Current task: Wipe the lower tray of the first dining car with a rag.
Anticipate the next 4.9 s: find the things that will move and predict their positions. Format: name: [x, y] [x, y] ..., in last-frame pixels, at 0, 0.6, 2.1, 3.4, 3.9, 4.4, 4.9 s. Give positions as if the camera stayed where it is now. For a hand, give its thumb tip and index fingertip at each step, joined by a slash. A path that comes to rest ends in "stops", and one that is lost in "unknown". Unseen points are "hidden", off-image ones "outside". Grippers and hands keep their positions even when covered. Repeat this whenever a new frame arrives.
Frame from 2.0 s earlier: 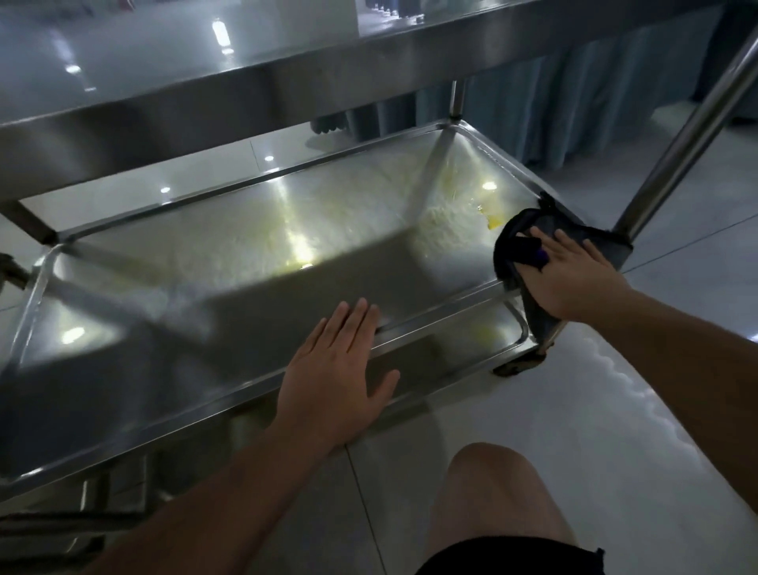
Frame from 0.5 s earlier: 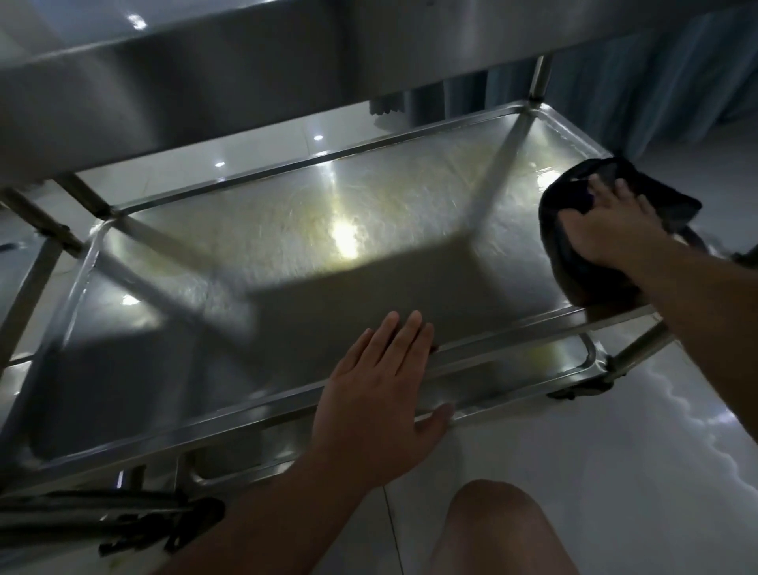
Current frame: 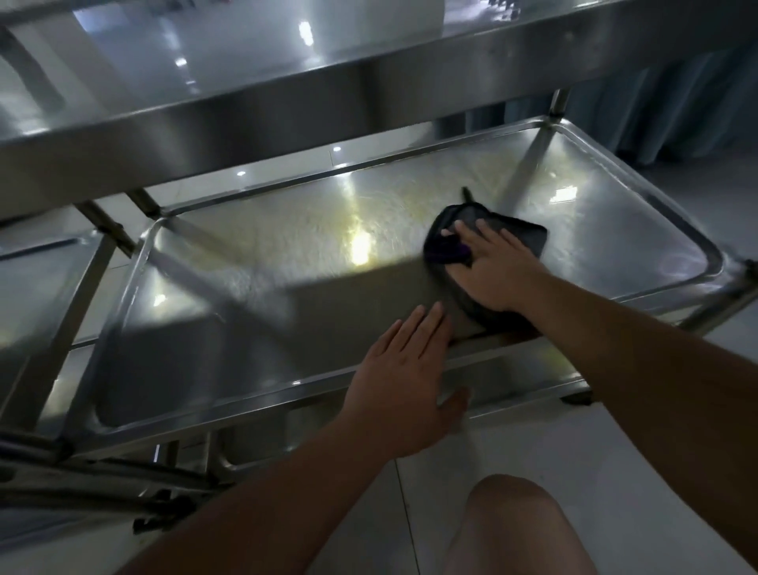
dark gray cleaning rag: [483, 258] [407, 278] [398, 281] [604, 251] [634, 220] [652, 272] [481, 337]
left hand: [465, 383]/[447, 312] [269, 354]/[240, 329] [259, 361]/[232, 330] [423, 331]/[405, 288] [428, 324]/[410, 284] [426, 327]/[407, 289] [421, 311]/[416, 290]
right hand: [449, 257]/[445, 225] [353, 279]/[380, 243] [353, 287]/[369, 248] [560, 249]/[571, 221] [580, 205]/[608, 183] [592, 264]/[639, 248] [442, 370]/[451, 309]

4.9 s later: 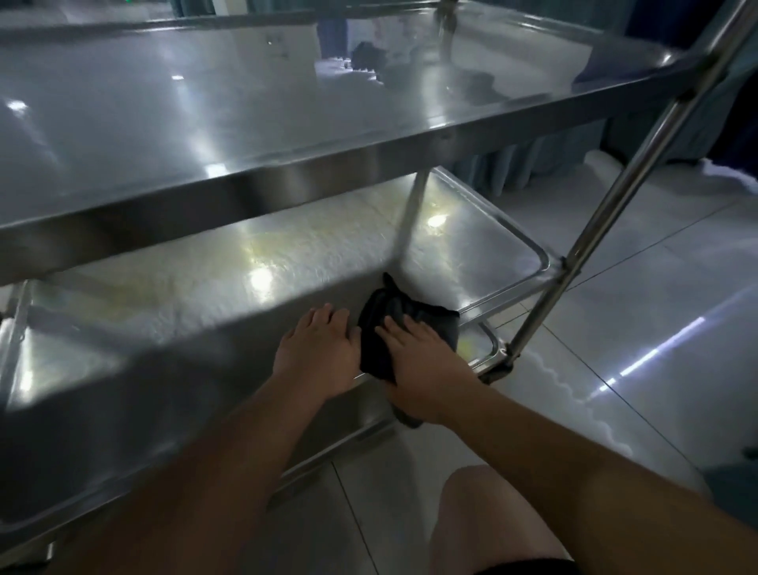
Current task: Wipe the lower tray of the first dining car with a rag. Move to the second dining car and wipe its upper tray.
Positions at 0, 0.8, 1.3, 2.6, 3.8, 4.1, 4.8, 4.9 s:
dark gray cleaning rag: [406, 338] [499, 366] hidden hidden outside outside outside outside
left hand: [354, 325]/[345, 309] [384, 325]/[354, 328] unknown
right hand: [379, 373]/[378, 320] [568, 380]/[532, 368] unknown

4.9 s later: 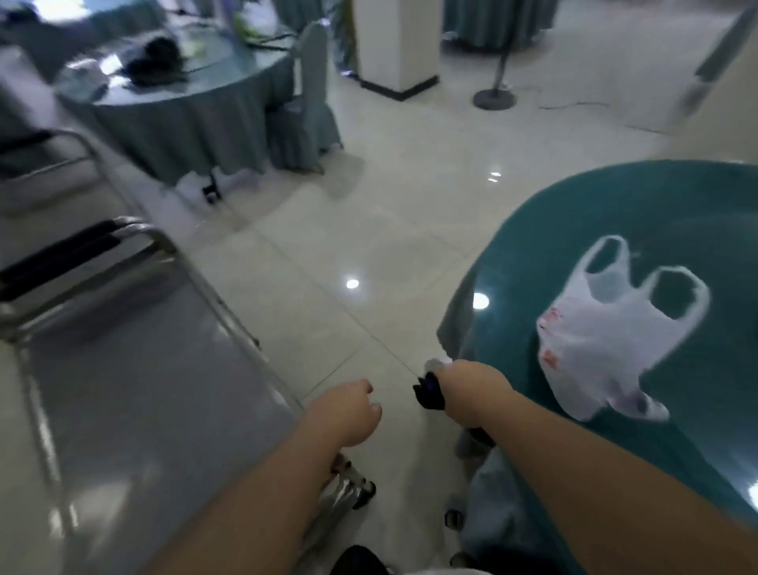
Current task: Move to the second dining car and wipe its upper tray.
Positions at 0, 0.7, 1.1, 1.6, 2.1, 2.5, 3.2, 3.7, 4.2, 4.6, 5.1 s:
dark gray cleaning rag: [434, 394] [303, 367] [261, 343] [268, 322] [269, 329] [296, 331] [308, 418] [319, 475] [287, 449] [297, 491] [245, 541]
left hand: [378, 399]/[369, 383] [260, 413]/[253, 413] [234, 401]/[227, 409] [263, 371]/[258, 382] [290, 356]/[290, 369] [342, 354]/[341, 368] [360, 431]/[358, 453] [338, 478]/[342, 483] [341, 480]/[343, 482] [340, 479]/[346, 476] [340, 479]/[347, 472]
right hand: [452, 397]/[446, 386] [304, 363]/[310, 357] [262, 343]/[265, 341] [270, 307]/[269, 314] [265, 317]/[264, 331] [289, 321]/[290, 333] [310, 409]/[304, 425] [325, 476]/[319, 487] [304, 454]/[290, 473] [315, 490]/[305, 517] [267, 550]/outside

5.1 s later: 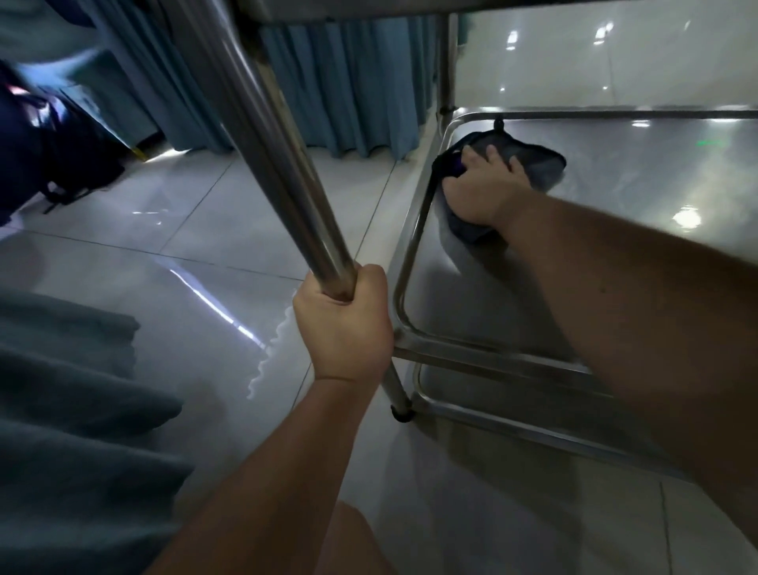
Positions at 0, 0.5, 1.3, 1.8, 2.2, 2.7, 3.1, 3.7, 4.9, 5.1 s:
dark gray cleaning rag: [495, 175] [449, 292] [452, 316] [616, 351] outside outside outside outside outside outside
left hand: [369, 274]/[363, 298] [364, 271]/[357, 290] [363, 268]/[366, 282] [391, 311]/[353, 318] [680, 437]/[654, 401] outside outside outside outside outside
right hand: [451, 179]/[463, 156] [410, 316]/[399, 271] [405, 343]/[397, 289] [579, 410]/[557, 331] outside/[699, 369] outside outside outside outside outside

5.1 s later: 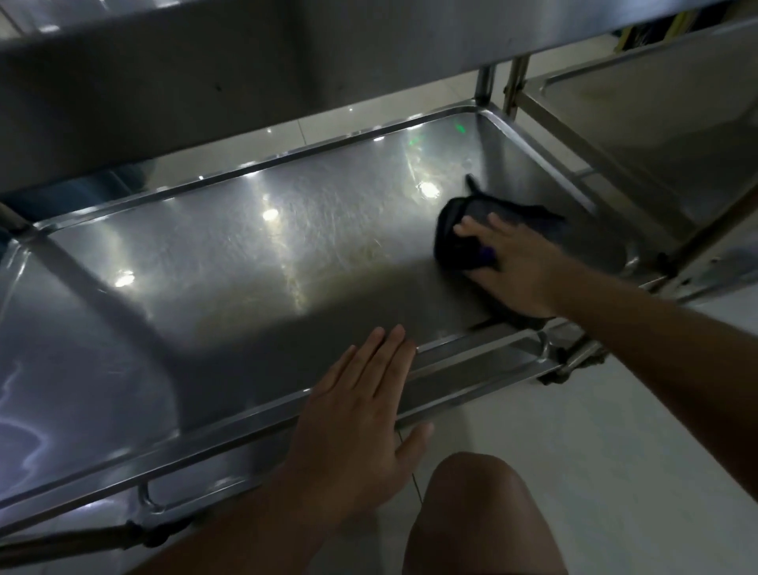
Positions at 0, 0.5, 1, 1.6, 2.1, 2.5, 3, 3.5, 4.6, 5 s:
dark gray cleaning rag: [497, 249] [407, 254] [475, 197] [476, 249] [301, 301] [359, 265] [369, 267] [110, 332] [294, 329] [397, 291]
left hand: [425, 417]/[405, 341] [428, 423]/[408, 340] [426, 420]/[407, 336] [349, 435]/[331, 351] [304, 475]/[273, 379] [203, 484]/[162, 400] [205, 491]/[159, 400] [199, 487]/[150, 398] [204, 502]/[160, 410] [192, 482]/[156, 401]
right hand: [466, 268]/[459, 224] [384, 277]/[368, 239] [430, 198]/[454, 167] [435, 255]/[438, 221] [271, 329]/[262, 284] [308, 269]/[330, 230] [333, 280]/[339, 239] [71, 366]/[64, 324] [257, 348]/[263, 295] [355, 310]/[365, 261]

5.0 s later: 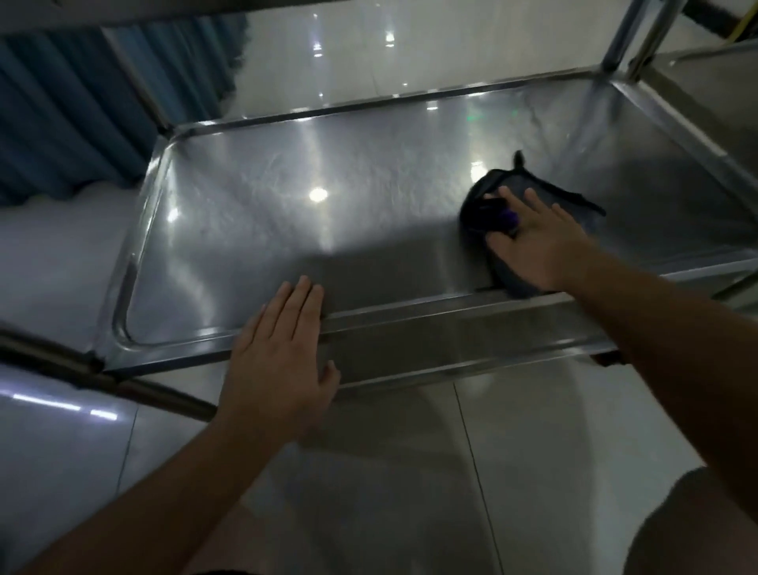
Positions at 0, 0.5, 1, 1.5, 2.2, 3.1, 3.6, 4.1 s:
dark gray cleaning rag: [523, 225] [695, 204] [456, 280] [410, 382] [373, 363] [264, 396] [269, 321] [275, 307]
left hand: [333, 358]/[309, 284] [337, 366]/[309, 292] [334, 365]/[312, 292] [326, 349]/[312, 283] [307, 432]/[315, 378] [213, 400]/[203, 395] [212, 400]/[210, 407] [213, 400]/[212, 408]
right hand: [485, 236]/[489, 197] [653, 197]/[690, 181] [437, 338]/[417, 276] [411, 396]/[384, 385] [368, 362]/[378, 363] [254, 429]/[240, 400] [244, 336]/[243, 310] [254, 319]/[250, 294]

